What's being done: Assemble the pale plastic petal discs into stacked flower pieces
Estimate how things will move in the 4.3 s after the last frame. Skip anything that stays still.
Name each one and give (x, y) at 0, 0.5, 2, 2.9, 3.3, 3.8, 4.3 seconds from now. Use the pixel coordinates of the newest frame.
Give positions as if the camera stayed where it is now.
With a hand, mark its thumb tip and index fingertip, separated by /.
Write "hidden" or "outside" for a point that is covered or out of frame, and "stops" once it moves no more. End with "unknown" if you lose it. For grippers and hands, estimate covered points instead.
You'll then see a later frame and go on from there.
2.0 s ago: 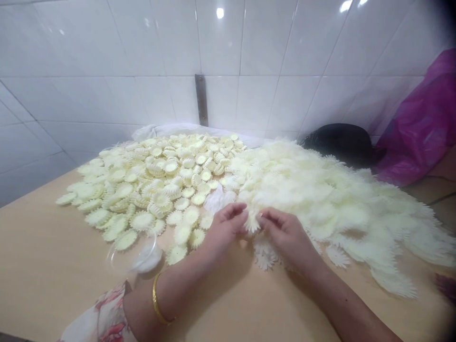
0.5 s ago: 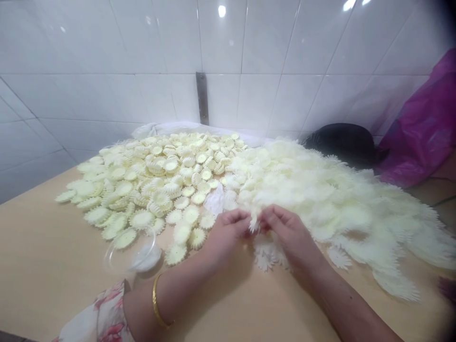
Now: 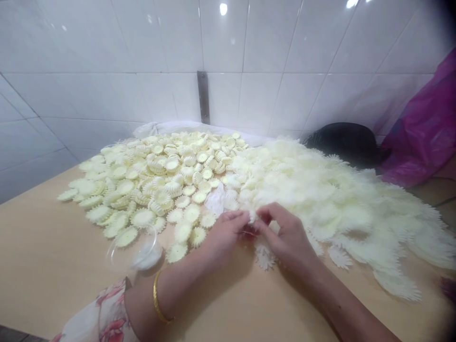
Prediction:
left hand: (255, 214)/(253, 221) (258, 216)/(251, 219) (258, 219)/(255, 222) (256, 223)/(254, 227) (250, 218)/(246, 219) (257, 212)/(257, 220) (258, 217)/(246, 226)
right hand: (259, 222)/(258, 223) (263, 209)/(258, 208) (263, 212)/(276, 224) (257, 216)/(263, 227) (265, 208)/(268, 221) (259, 217)/(260, 210) (259, 212)/(255, 226)

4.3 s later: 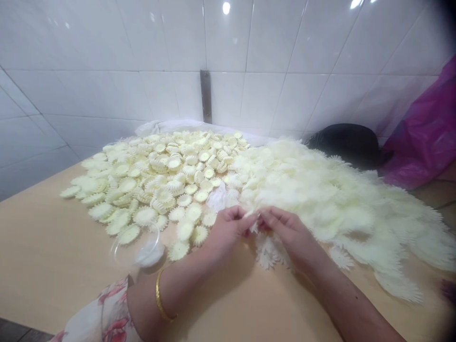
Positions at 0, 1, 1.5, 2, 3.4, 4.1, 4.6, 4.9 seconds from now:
small pale petal disc stack: (254, 221) (261, 225) (265, 219) (253, 216) (257, 219) (258, 221) (261, 222) (263, 222)
left hand: (260, 217)/(248, 225) (263, 222)/(255, 228) (262, 218)/(261, 222) (258, 217)/(253, 215) (255, 211)/(245, 223) (260, 218)/(253, 221) (262, 218)/(254, 226) (260, 217)/(252, 226)
right hand: (262, 212)/(257, 225) (262, 215)/(270, 229) (263, 218)/(275, 227) (257, 222)/(253, 219) (263, 214)/(264, 218) (265, 220)/(259, 232) (270, 215)/(268, 223) (279, 210)/(276, 219)

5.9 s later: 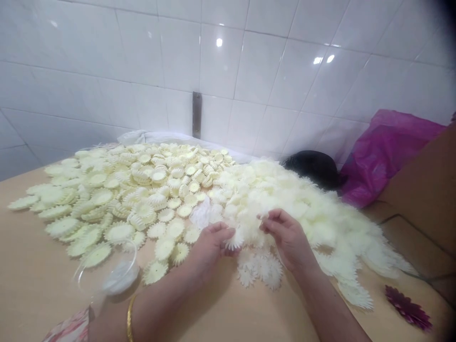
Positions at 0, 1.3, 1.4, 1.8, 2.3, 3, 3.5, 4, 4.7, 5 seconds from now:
left hand: (239, 230)/(234, 235) (235, 226)/(235, 234) (239, 229)/(241, 237) (244, 234)/(242, 240) (245, 232)/(240, 241) (243, 232)/(228, 243) (235, 223)/(239, 242) (245, 238)/(234, 237) (241, 237)/(235, 243) (237, 229)/(236, 236)
right hand: (264, 218)/(269, 220) (247, 230)/(260, 243) (246, 232)/(259, 244) (249, 225)/(252, 242) (242, 237)/(246, 236) (245, 231)/(245, 232) (247, 236)/(243, 248) (242, 236)/(240, 246) (245, 230)/(250, 244) (245, 231)/(255, 242)

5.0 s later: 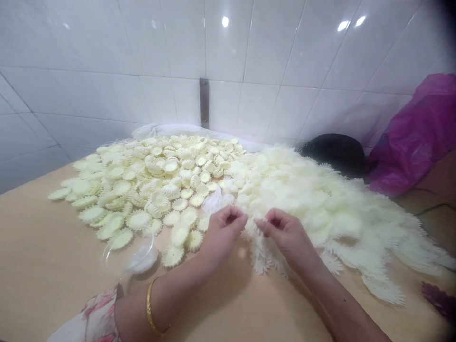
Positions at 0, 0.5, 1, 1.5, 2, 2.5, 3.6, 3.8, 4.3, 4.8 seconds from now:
small pale petal disc stack: (252, 227) (253, 228) (252, 229) (242, 216) (250, 221) (252, 218) (257, 226) (257, 225) (253, 220) (253, 222)
left hand: (249, 217)/(248, 224) (253, 228)/(248, 231) (252, 222)/(246, 232) (245, 212)/(240, 218) (249, 212)/(255, 228) (251, 220)/(246, 227) (259, 224)/(256, 223) (259, 225)/(252, 232) (249, 217)/(242, 222) (250, 217)/(247, 224)
right hand: (257, 220)/(268, 231) (249, 238)/(259, 238) (256, 227)/(263, 239) (260, 220)/(262, 227) (259, 221)/(257, 231) (265, 214)/(260, 217) (261, 218)/(274, 231) (258, 219)/(275, 233) (280, 200)/(270, 211) (263, 216)/(270, 229)

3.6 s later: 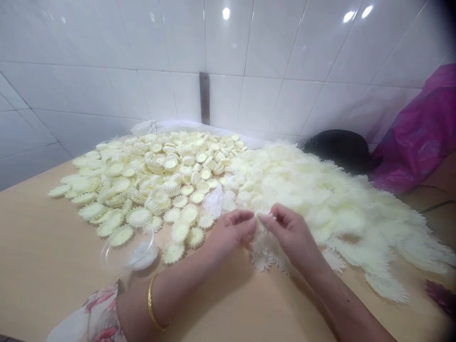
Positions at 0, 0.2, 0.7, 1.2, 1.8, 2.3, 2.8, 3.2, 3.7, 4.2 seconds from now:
small pale petal disc stack: (259, 223) (259, 222) (254, 217) (255, 220) (250, 220) (250, 220) (256, 220) (255, 223) (255, 223) (251, 219)
left hand: (260, 221)/(258, 220) (261, 222)/(254, 229) (251, 214)/(243, 219) (251, 214)/(248, 221) (253, 215)/(245, 218) (257, 218)/(239, 226) (261, 224)/(257, 226) (255, 221)/(246, 221) (253, 221)/(245, 219) (248, 211)/(239, 214)
right hand: (262, 215)/(276, 228) (260, 217)/(277, 231) (283, 197)/(272, 208) (265, 213)/(272, 226) (268, 226)/(251, 220) (260, 217)/(257, 218) (263, 221)/(257, 223) (262, 220)/(256, 224) (262, 221)/(257, 224) (263, 214)/(263, 218)

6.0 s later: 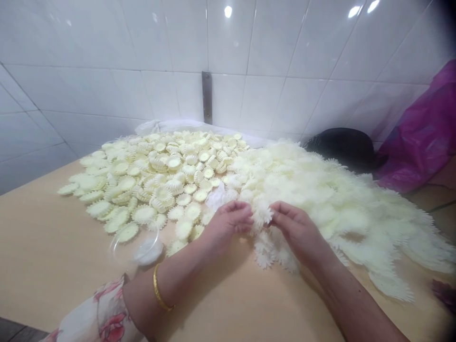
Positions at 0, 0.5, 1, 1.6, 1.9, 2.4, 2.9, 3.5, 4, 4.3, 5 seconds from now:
small pale petal disc stack: (262, 215) (259, 221) (261, 221) (256, 216) (254, 215) (257, 220) (257, 219) (261, 220) (251, 221) (256, 225) (258, 218)
left hand: (255, 210)/(251, 210) (260, 219)/(251, 222) (261, 217)/(254, 220) (256, 216)/(247, 222) (255, 214)/(250, 219) (256, 218)/(253, 229) (254, 215)/(255, 224) (259, 213)/(257, 221) (254, 214)/(251, 216) (259, 220)/(256, 223) (254, 210)/(247, 216)
right hand: (267, 211)/(270, 222) (260, 216)/(262, 225) (262, 211)/(270, 224) (271, 206)/(267, 212) (261, 216)/(257, 210) (262, 214)/(263, 225) (261, 214)/(267, 226) (264, 217)/(271, 226) (257, 218)/(254, 222) (257, 217)/(262, 225) (270, 212)/(275, 223)

